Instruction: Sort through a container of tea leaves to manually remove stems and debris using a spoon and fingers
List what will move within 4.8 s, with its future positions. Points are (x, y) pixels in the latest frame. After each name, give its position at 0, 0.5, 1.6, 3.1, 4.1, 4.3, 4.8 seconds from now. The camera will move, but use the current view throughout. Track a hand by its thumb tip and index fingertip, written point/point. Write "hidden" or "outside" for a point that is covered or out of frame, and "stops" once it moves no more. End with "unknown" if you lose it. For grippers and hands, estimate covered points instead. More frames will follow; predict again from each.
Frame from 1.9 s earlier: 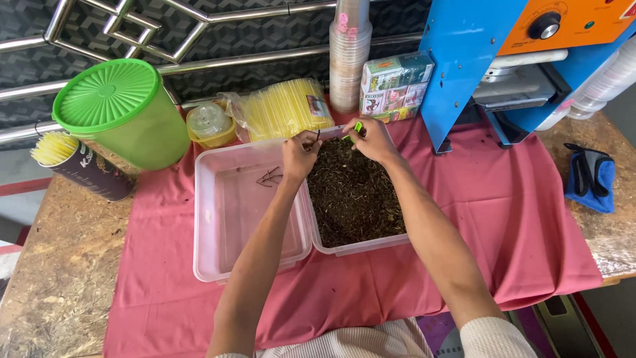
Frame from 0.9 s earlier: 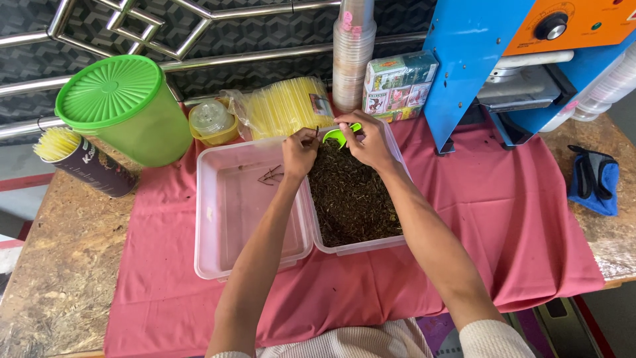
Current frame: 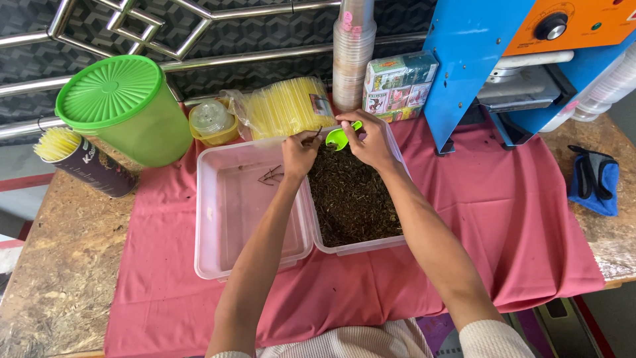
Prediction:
green plastic spoon: (342, 135) (345, 132) (352, 128) (342, 140) (345, 137) (360, 132) (366, 127)
brown tea stem: (318, 133) (321, 134) (326, 132) (321, 128) (293, 129) (288, 153) (276, 207)
left hand: (321, 138)/(322, 137) (323, 139)/(323, 135) (328, 134)/(328, 130) (324, 132)/(326, 129) (292, 136)/(297, 137) (275, 188)/(272, 189) (290, 173)/(288, 170)
right hand: (342, 120)/(333, 118) (351, 116)/(342, 114) (360, 109)/(354, 105) (335, 133)/(332, 130) (341, 123)/(342, 126) (356, 109)/(355, 116) (359, 133)/(358, 134)

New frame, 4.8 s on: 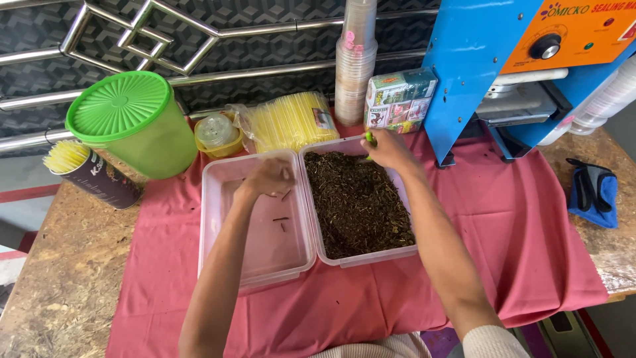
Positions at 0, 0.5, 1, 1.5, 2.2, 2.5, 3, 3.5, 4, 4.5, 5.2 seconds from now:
green plastic spoon: (370, 141) (374, 205) (368, 203) (358, 179) (351, 246) (347, 247) (344, 202) (365, 176) (362, 164) (371, 148) (367, 136)
left hand: (295, 186)/(293, 182) (330, 166)/(332, 162) (333, 159)/(336, 155) stops
right hand: (363, 146)/(362, 148) (370, 194)/(365, 196) (366, 197)/(361, 201) (362, 167)/(354, 165) (367, 243)/(353, 246) (355, 252)/(353, 252) (351, 207)/(345, 206) (366, 176)/(369, 180) (365, 163)/(361, 164) (374, 159)/(373, 139) (375, 125)/(375, 130)

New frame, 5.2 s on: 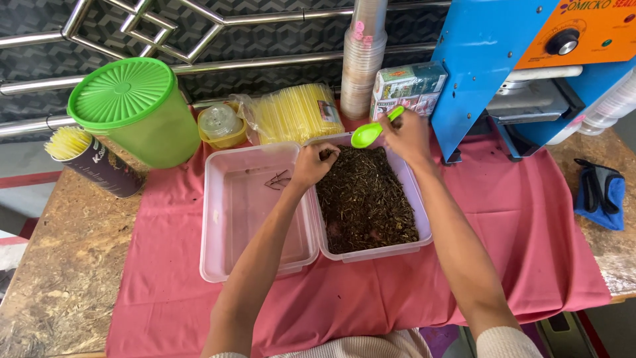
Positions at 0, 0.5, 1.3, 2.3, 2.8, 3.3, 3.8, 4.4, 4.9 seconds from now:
green plastic spoon: (373, 130) (364, 146) (360, 150) (360, 153) (359, 151) (362, 145) (381, 154) (378, 147) (370, 146)
right hand: (381, 120)/(382, 125) (364, 128)/(371, 135) (366, 135)/(365, 143) (367, 137)/(367, 148) (364, 138)/(363, 149) (374, 127)/(376, 137) (380, 131)/(388, 137) (379, 128)/(385, 138) (370, 136)/(371, 146)

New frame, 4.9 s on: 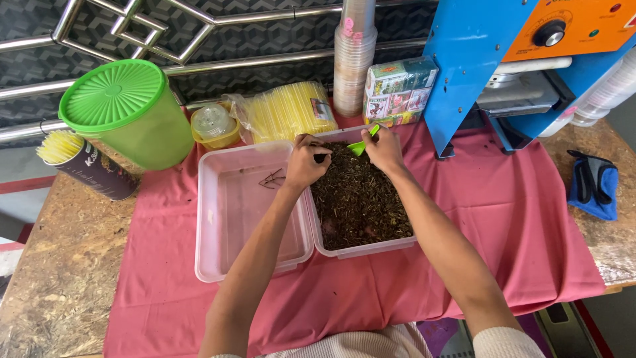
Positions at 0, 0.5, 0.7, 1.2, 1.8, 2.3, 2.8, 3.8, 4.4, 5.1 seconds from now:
green plastic spoon: (363, 142) (359, 143) (357, 142) (357, 141) (344, 132) (349, 138) (366, 142) (352, 151) (355, 146) (351, 137)
left hand: (327, 156)/(330, 153) (324, 154)/(330, 152) (321, 153)/(327, 156) (330, 158)/(331, 155) (326, 143)/(328, 140) (323, 144)/(325, 142) (319, 151)/(325, 152) (323, 157)/(331, 158) (321, 154)/(328, 146) (325, 156)/(337, 147)
right hand: (363, 132)/(365, 142) (359, 136)/(358, 141) (360, 135)/(358, 141) (357, 136)/(357, 141) (349, 128)/(349, 129) (360, 126)/(358, 130) (375, 128)/(374, 135) (362, 130)/(364, 137) (367, 129)/(365, 135) (362, 125)/(360, 133)

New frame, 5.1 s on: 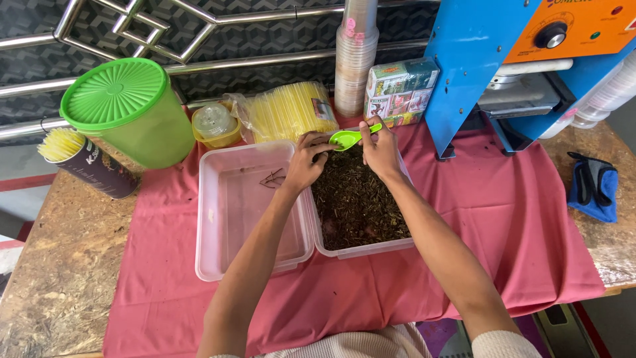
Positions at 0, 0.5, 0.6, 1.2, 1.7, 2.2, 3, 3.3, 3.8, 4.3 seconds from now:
green plastic spoon: (353, 137) (351, 137) (351, 137) (351, 138) (351, 130) (353, 130) (352, 133) (350, 135) (356, 137) (380, 156)
left hand: (326, 155)/(339, 147) (332, 152)/(335, 142) (333, 151)/(336, 144) (331, 149)/(332, 146) (326, 143)/(327, 144) (327, 145)/(327, 146) (301, 149)/(299, 145) (276, 183)/(276, 183) (276, 189)/(274, 185) (319, 158)/(317, 157)
right hand: (363, 125)/(362, 133) (362, 125)/(360, 132) (362, 124)/(360, 132) (362, 126)/(360, 132) (354, 127)/(356, 126) (358, 124)/(362, 127) (360, 124)/(362, 130) (358, 125)/(359, 131) (364, 122)/(366, 131) (372, 136)/(379, 143)

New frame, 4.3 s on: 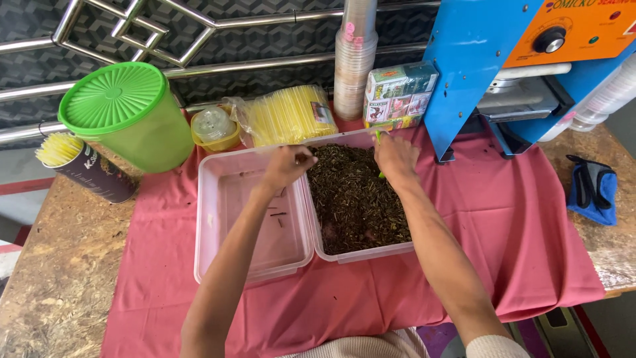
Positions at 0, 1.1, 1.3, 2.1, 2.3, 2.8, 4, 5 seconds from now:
green plastic spoon: (381, 159) (359, 159) (356, 163) (368, 133) (349, 135) (357, 136) (373, 201) (351, 164)
left hand: (319, 161)/(317, 160) (334, 156)/(335, 160) (334, 154)/(333, 157) (320, 139)/(324, 144) (321, 138)/(325, 144) (326, 145)/(327, 151) (329, 148)/(328, 156) (326, 144)/(327, 151)
right hand: (373, 139)/(380, 146) (353, 154)/(353, 164) (350, 160)/(352, 171) (374, 125)/(366, 131) (363, 131)/(355, 131) (365, 129)/(362, 131) (362, 180)/(364, 185) (356, 133)/(362, 144)

